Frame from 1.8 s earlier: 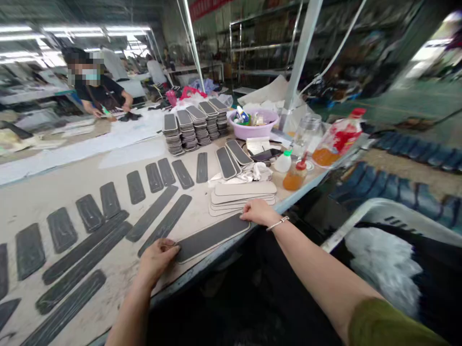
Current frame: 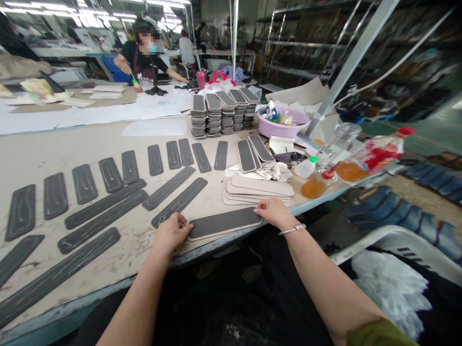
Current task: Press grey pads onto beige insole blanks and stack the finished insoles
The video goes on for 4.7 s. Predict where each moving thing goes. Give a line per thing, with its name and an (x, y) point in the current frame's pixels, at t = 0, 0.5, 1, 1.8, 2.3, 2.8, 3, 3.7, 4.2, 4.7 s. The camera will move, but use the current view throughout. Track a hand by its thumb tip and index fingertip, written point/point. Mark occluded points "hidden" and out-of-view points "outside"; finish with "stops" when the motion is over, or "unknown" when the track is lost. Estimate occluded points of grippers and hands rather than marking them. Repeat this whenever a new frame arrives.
grey pad: (224, 222) (229, 219) (221, 221) (220, 216) (216, 218) (253, 156) (262, 147) stops
beige insole blank: (225, 232) (232, 229) (219, 233) (223, 231) (216, 235) (251, 163) hidden hidden hidden hidden
beige insole blank: (262, 185) (262, 185) (262, 185) (262, 185) (262, 185) (262, 185) (262, 185) (254, 188) (250, 189) (199, 235)
left hand: (192, 225)/(184, 225) (191, 224)/(185, 224) (187, 225)/(184, 224) (192, 225)/(183, 220) (174, 217)/(174, 214) (170, 214)/(168, 207) (158, 218)/(158, 216) (155, 232)/(157, 230) (157, 231)/(157, 234) (143, 233)/(144, 230)
right hand: (257, 210)/(260, 212) (192, 262)/(195, 227) (246, 238)/(247, 212) (255, 217)/(258, 200) (252, 219)/(253, 227) (278, 165)/(274, 169) (277, 154)/(275, 159) (268, 198)/(264, 188) (269, 199)/(261, 195) (224, 231)/(218, 223)

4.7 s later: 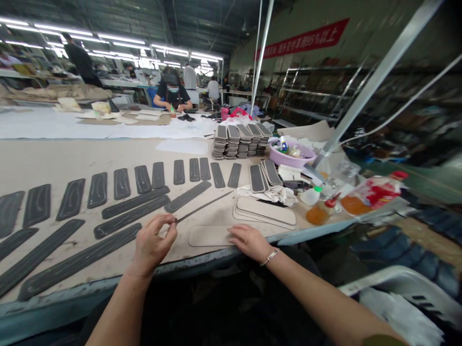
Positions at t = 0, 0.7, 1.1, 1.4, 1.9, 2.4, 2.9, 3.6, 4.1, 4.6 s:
grey pad: (202, 208) (218, 213) (226, 231) (226, 233) (227, 233) (225, 233) (225, 233) (225, 233) (219, 234) (220, 233)
beige insole blank: (214, 235) (232, 238) (232, 238) (232, 238) (232, 238) (232, 238) (232, 238) (232, 238) (221, 241) (224, 241)
left hand: (173, 225)/(174, 223) (182, 222)/(182, 221) (192, 224)/(191, 228) (195, 226)/(193, 232) (194, 230)/(191, 231) stops
right hand: (234, 239)/(229, 231) (256, 221)/(251, 215) (260, 228)/(261, 234) (259, 233)/(262, 239) (257, 233)/(264, 240) (256, 233)/(262, 240) (258, 234)/(262, 239) (258, 233)/(260, 238) (230, 230)/(237, 215) (238, 243)/(244, 223)

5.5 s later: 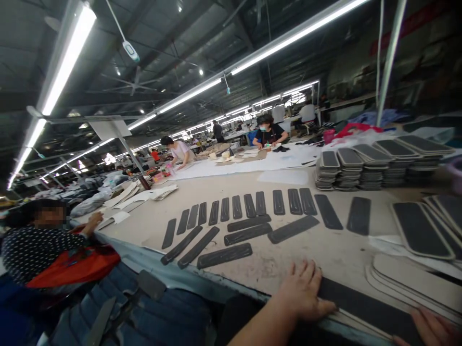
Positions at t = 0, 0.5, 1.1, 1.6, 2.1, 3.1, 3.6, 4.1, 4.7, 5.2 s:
grey pad: (367, 309) (370, 315) (434, 217) outside stops
beige insole blank: (362, 324) (366, 328) (428, 223) hidden hidden hidden hidden hidden hidden hidden
grey pad: (293, 229) (293, 229) (293, 229) (293, 229) (293, 229) (306, 236) (328, 281) (329, 299) (338, 304) (335, 301)
beige insole blank: (422, 281) (422, 281) (422, 281) (422, 281) (427, 280) (354, 317) stops
left hand: (332, 306)/(320, 268) (335, 303)/(319, 268) (303, 258)/(297, 246) (307, 269)/(304, 261) (279, 249)/(276, 248) (288, 249)/(286, 247) (303, 280)/(294, 273) (295, 279)/(283, 271) (291, 279)/(282, 274) (293, 281)/(282, 276)

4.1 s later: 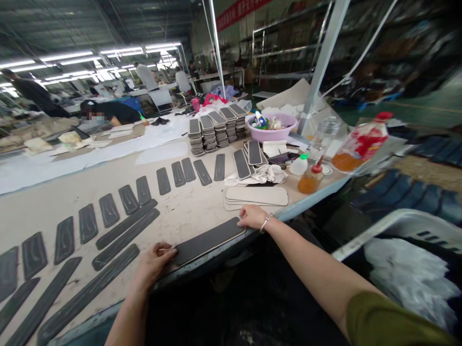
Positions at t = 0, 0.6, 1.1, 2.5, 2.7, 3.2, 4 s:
grey pad: (208, 240) (215, 238) (213, 238) (217, 235) (217, 234) (210, 237) (214, 233)
beige insole blank: (210, 251) (210, 251) (210, 251) (226, 239) (225, 239) (203, 255) (208, 252)
left hand: (178, 249)/(170, 248) (178, 250)/(171, 251) (179, 250)/(171, 253) (179, 249)/(172, 251) (178, 250)/(173, 251) (171, 249)/(170, 242) (195, 260)/(184, 239)
right hand: (240, 225)/(241, 218) (241, 224)/(241, 221) (242, 224)/(241, 220) (191, 265)/(192, 235) (185, 282)/(185, 247) (225, 238)/(228, 217) (227, 236)/(229, 217)

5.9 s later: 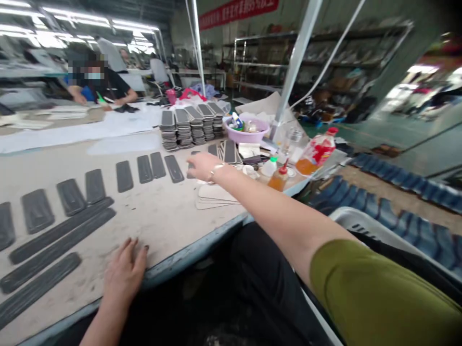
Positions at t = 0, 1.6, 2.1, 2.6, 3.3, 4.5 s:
grey pad: (35, 291) (35, 291) outside (57, 289) (145, 240) (175, 238)
beige insole blank: (215, 192) (160, 247) (172, 246) stops
left hand: (141, 250)/(135, 241) outside outside unknown

